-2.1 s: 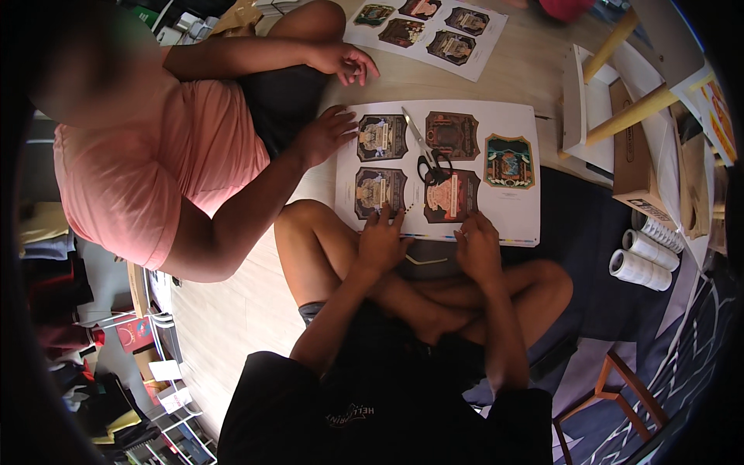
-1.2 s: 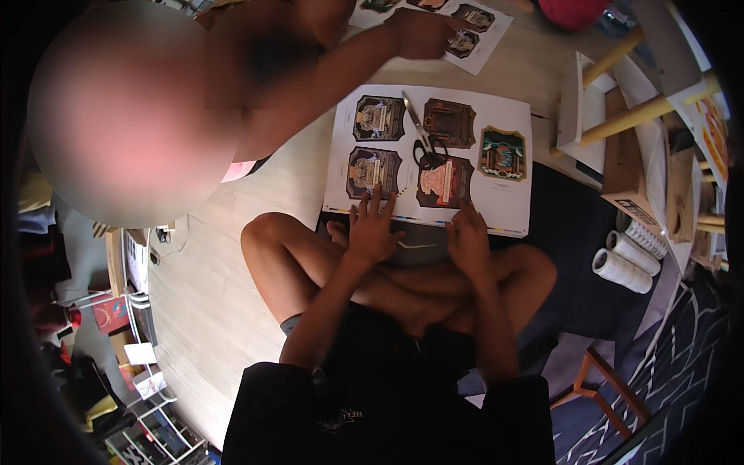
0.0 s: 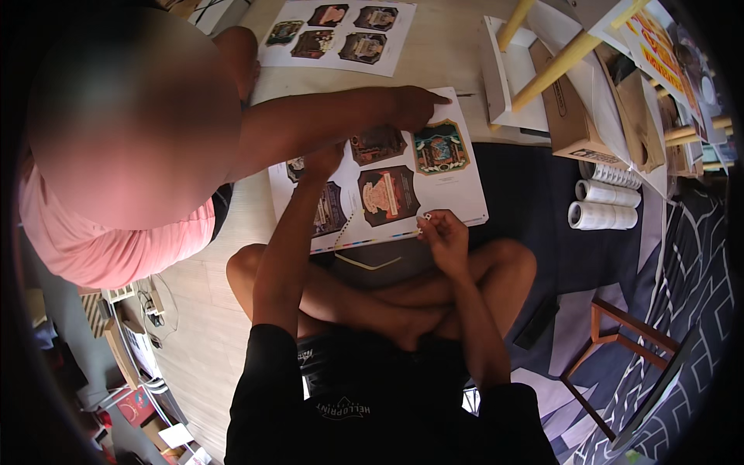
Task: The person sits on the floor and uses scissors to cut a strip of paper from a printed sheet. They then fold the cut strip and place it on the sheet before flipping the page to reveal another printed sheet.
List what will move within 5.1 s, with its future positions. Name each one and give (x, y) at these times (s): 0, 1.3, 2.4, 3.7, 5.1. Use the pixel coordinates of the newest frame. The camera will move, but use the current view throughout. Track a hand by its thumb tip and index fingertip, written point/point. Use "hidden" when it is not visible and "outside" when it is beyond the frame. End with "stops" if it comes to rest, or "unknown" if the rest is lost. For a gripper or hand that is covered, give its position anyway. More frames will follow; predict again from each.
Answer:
short sticker strip with black marks: (427, 216) hidden (388, 223) stops
left hand: (347, 136)/(337, 126) (338, 231)/(337, 226) (383, 229)/(384, 227) stops
right hand: (423, 220)/(423, 220) (391, 242)/(395, 206) (392, 228)/(391, 227) (396, 227)/(391, 227) unknown

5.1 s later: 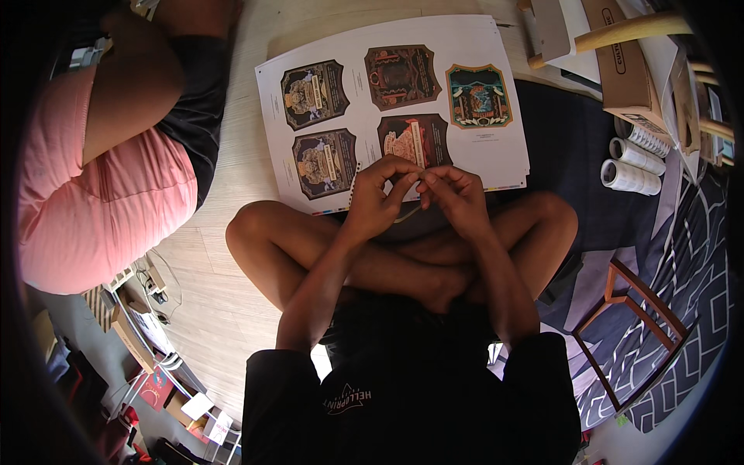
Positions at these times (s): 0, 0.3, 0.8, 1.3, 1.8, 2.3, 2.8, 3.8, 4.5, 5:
short sticker strip with black marks: (421, 176) (420, 175) (420, 175) (420, 174) (420, 174) (421, 175) (398, 168) (413, 179) (414, 170) (419, 169)
small yellow backing strip: hidden hidden hidden hidden hidden hidden (407, 181) (426, 225) stops
left hand: (413, 175)/(418, 173) (413, 176)/(419, 173) (411, 181)/(421, 170) (410, 179)/(420, 167) (411, 179)/(419, 166) (412, 178)/(420, 167) (388, 155)/(390, 157) (404, 167)/(409, 164) (398, 167)/(408, 155) (408, 176)/(406, 157)

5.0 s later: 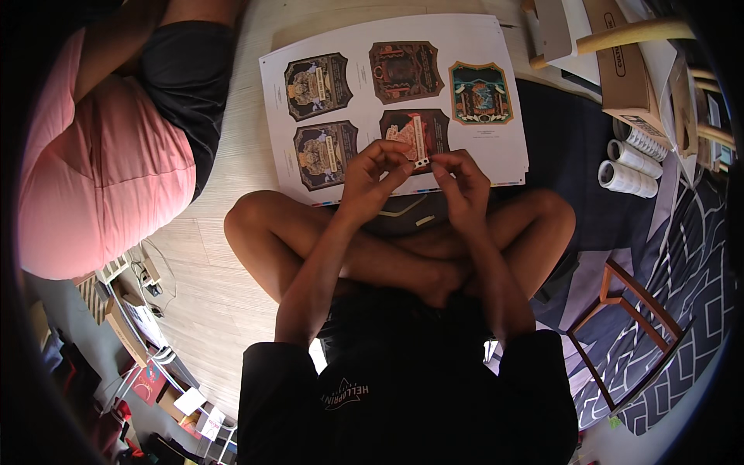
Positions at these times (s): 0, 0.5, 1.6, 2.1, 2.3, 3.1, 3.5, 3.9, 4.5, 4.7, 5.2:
stack of printed sheets: (396, 108) (396, 108) (398, 106) (401, 105) (397, 111) (407, 109) (417, 106) stops
left hand: (410, 169)/(408, 151) (413, 175)/(414, 165) (413, 162)/(409, 156) (440, 131)/(421, 94) (440, 131)/(424, 97) (485, 45)/(481, 48) (486, 39)/(480, 44) (481, 39)/(470, 41) (483, 38)/(469, 39) (484, 36)/(468, 37) (482, 34)/(471, 31)
right hand: (433, 171)/(435, 160) (445, 162)/(439, 160) (492, 129)/(519, 108) (464, 145)/(493, 116) (464, 145)/(493, 115) (456, 152)/(487, 119) (457, 153)/(485, 122) (486, 113)/(502, 93) (501, 70)/(496, 44) (498, 70)/(495, 44) (493, 64)/(492, 44)

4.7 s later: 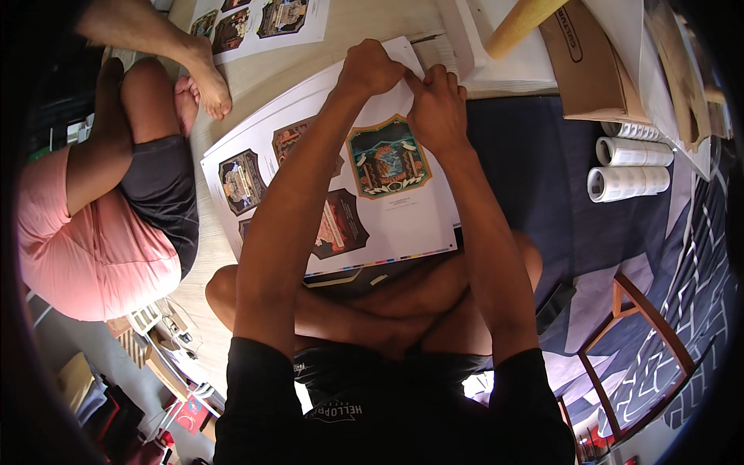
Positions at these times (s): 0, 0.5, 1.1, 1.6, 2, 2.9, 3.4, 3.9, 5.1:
stack of printed sheets: (331, 178) (331, 178) (331, 178) (329, 183) (325, 185) (326, 172) (325, 175) (321, 177) (251, 244)
left hand: (395, 65)/(381, 72) (391, 64)/(382, 63) (402, 92)/(387, 67) (404, 93)/(388, 66) (382, 106)/(362, 79) (255, 200)/(227, 205) (259, 202)/(227, 209) (266, 207)/(232, 211) (208, 229)/(219, 221)
right hand: (420, 101)/(408, 71) (413, 96)/(407, 72) (415, 108)/(426, 86) (406, 154)/(433, 137) (403, 163)/(433, 143) (419, 142)/(454, 126) (419, 133)/(457, 131) (277, 115)/(308, 81) (276, 224)/(278, 166)

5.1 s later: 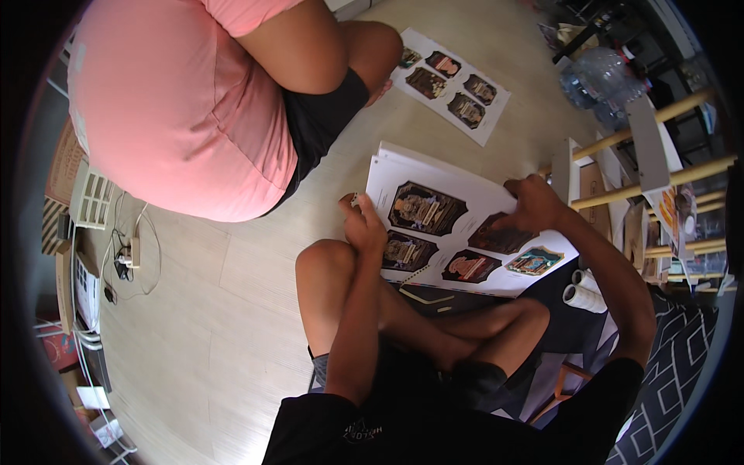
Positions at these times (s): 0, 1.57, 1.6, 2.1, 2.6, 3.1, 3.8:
stack of printed sheets: (463, 230) (449, 239) (448, 241) (586, 263) (596, 292) (571, 225) (564, 233)
short sticker strip with black marks: (355, 200) (370, 192) (371, 193) (377, 182) (383, 170) (391, 156) hidden
left hand: (362, 196)/(352, 198) (364, 204)/(371, 191) (365, 204)/(373, 191) (659, 201)/(658, 145) (639, 232)/(647, 188) (396, 167)/(394, 144) (531, 138)/(508, 92)
right hand: (498, 228)/(514, 203) (474, 245)/(484, 206) (478, 246)/(489, 209) (578, 277)/(601, 257) (616, 314)/(661, 259) (604, 264)/(625, 227) (603, 307)/(617, 293)

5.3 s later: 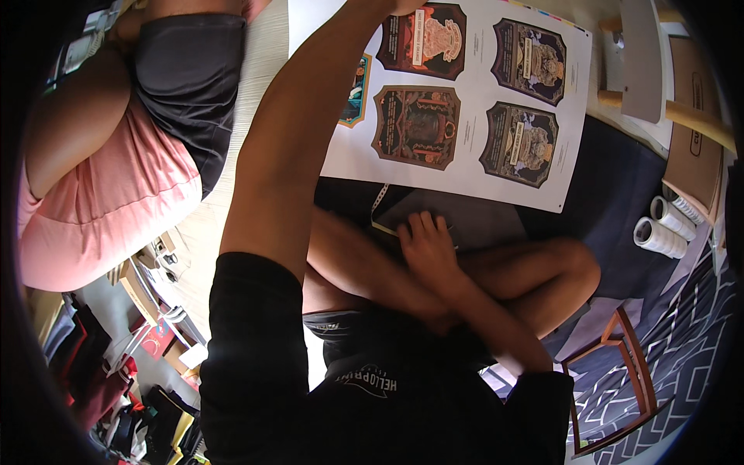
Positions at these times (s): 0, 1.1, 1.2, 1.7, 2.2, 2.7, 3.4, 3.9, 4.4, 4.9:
stack of printed sheets: (459, 91) (441, 106) (445, 110) (434, 106) stops
left hand: outside outside outside (282, 126)/(243, 121) (357, 142)/(321, 115) (353, 143)/(316, 118) (350, 121)/(312, 98) (357, 123)/(295, 96) (363, 131)/(297, 101) (368, 128)/(304, 98)
right hand: (410, 245)/(411, 232) (562, 154)/(565, 149) (555, 159)/(564, 151) (490, 197)/(508, 162) (474, 199)/(477, 166) (474, 198)/(477, 170) (466, 204)/(472, 170) (465, 169)/(478, 136) outside outside

